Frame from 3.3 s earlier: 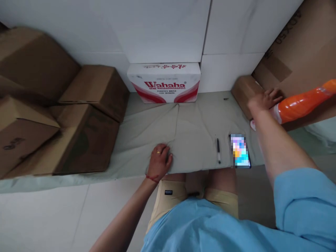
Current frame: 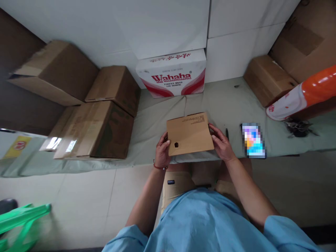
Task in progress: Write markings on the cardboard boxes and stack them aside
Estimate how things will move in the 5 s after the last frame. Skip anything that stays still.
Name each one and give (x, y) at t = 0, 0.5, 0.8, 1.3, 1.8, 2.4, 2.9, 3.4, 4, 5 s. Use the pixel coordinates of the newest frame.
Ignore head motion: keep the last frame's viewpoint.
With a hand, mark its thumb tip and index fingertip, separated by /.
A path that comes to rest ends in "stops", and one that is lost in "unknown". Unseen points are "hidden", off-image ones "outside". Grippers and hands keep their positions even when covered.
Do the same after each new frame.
flat printed cardboard box with black mark: (190, 134) (181, 143) (190, 138) (197, 143) (192, 142) (203, 147) (184, 148) (192, 144) (196, 142) (196, 142)
black and white marker pen: (227, 134) (227, 134) (227, 134) (227, 134) (227, 134) (227, 134) (227, 134) (227, 134) (225, 141) (241, 137)
left hand: (169, 141)/(168, 131) (166, 139)/(170, 134) (172, 152)/(166, 136) (176, 151)/(170, 132) (172, 151)/(167, 140) (178, 168)/(179, 146) (156, 146)/(165, 145) (182, 165)/(171, 139) (170, 135)/(172, 130) (168, 134)/(168, 136)
right hand: (213, 135)/(207, 124) (191, 162)/(193, 136) (209, 146)/(207, 140) (223, 139)/(219, 131) (217, 144)/(218, 130) (218, 144)/(223, 131) (210, 160)/(211, 144) (219, 153)/(221, 144) (233, 141)/(221, 137) (235, 130)/(229, 126)

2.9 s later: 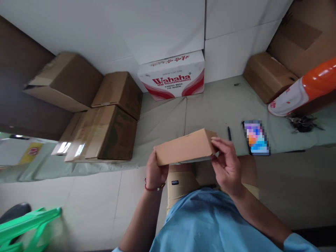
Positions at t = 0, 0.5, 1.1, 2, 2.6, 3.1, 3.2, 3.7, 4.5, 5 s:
flat printed cardboard box with black mark: (186, 147) (194, 142) (198, 140) (198, 140) (198, 140) (198, 139) (201, 133) (199, 141) (201, 148) (199, 148)
black and white marker pen: (229, 134) (229, 134) (228, 139) (243, 134) (211, 106) (225, 153) (225, 145) (244, 132) (219, 130) (217, 127)
left hand: (159, 146)/(168, 145) (185, 163)/(173, 138) (173, 135)/(174, 130) (171, 135)/(170, 137) (206, 178)/(206, 176) (175, 125)/(179, 128) (184, 134)/(184, 135) (172, 140)/(172, 139) (194, 151)/(203, 141) (199, 149)/(204, 138)
right hand: (212, 157)/(212, 141) (222, 150)/(223, 141) (236, 139)/(223, 135) (237, 127)/(231, 123) (204, 102)/(199, 104) (219, 148)/(223, 151) (217, 143)/(221, 145) (241, 123)/(232, 131) (208, 125)/(210, 125) (210, 126)/(209, 130)

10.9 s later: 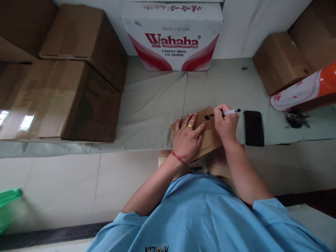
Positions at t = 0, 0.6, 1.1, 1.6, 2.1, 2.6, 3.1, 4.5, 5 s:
black and white marker pen: (226, 113) (227, 113) (226, 114) (242, 112) (238, 122) stops
black smartphone: (254, 128) (254, 128) (254, 128) (254, 128) (249, 125) (252, 125) (255, 127) (258, 126) (264, 124)
left hand: (201, 132)/(205, 125) (200, 132)/(205, 125) (201, 132)/(205, 125) (199, 133)/(204, 125) (204, 160)/(202, 146) (191, 153)/(196, 144) (191, 151)/(198, 144) (195, 154)/(197, 143) unknown
right hand: (218, 109)/(214, 114) (220, 111)/(216, 115) (219, 111)/(216, 117) (236, 103)/(230, 103) (242, 120)/(250, 110) (243, 131)/(259, 131) (246, 133)/(261, 129) (246, 133)/(263, 127) (247, 127)/(256, 120)

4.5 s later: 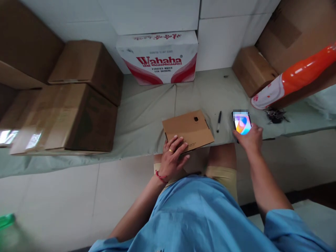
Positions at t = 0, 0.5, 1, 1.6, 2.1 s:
flat printed cardboard box with black mark: (188, 131) (188, 131) (184, 135) (210, 120) (233, 86)
right hand: (234, 132)/(249, 125) (232, 126)/(240, 120) (191, 156)/(181, 140) (227, 130)/(215, 122) (238, 93)/(252, 78)

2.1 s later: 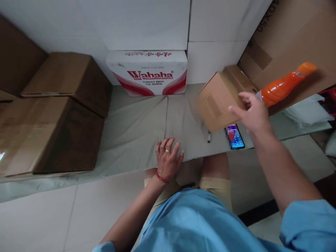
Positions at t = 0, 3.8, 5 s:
flat printed cardboard box with black mark: (220, 102) (229, 80) (229, 80)
plain cardboard box with small sticker: (17, 59) (170, 160) (175, 137)
left hand: (182, 150)/(180, 142) (95, 167)/(107, 145) (135, 136)/(151, 140)
right hand: (225, 107)/(236, 94) (179, 156)/(174, 154) (199, 144)/(193, 129)

